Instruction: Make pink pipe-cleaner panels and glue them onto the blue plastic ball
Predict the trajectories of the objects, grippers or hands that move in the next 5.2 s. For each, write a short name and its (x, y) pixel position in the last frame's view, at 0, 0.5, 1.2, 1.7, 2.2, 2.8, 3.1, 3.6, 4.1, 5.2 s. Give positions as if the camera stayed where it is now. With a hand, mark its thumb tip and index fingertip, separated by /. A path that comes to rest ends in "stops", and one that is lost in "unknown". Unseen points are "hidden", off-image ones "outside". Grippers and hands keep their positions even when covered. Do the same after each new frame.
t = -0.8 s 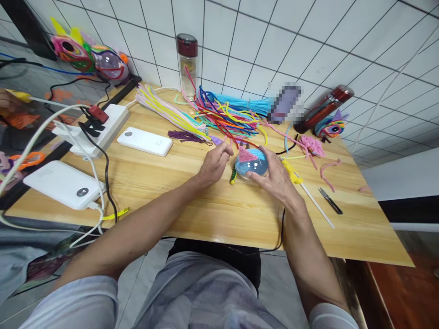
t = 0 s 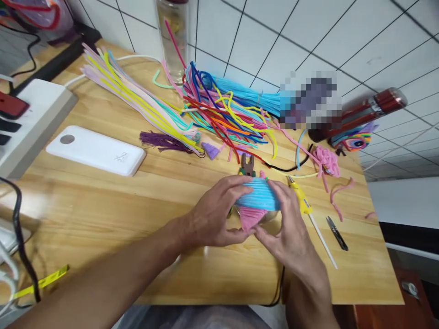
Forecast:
left hand: (251, 228)/(258, 192) (244, 216)/(247, 206) (244, 210)/(243, 205) (240, 199)/(237, 203) (240, 200)/(234, 204) (241, 199)/(236, 201) (240, 198)/(236, 199) (241, 197)/(237, 199) (242, 198)/(235, 201) (239, 199)/(234, 201)
right hand: (252, 217)/(267, 180) (252, 216)/(266, 178) (250, 215)/(264, 180) (248, 215)/(262, 179) (248, 215)/(262, 179) (262, 207)/(261, 195) (258, 203)/(256, 198) (258, 201)/(256, 199) stops

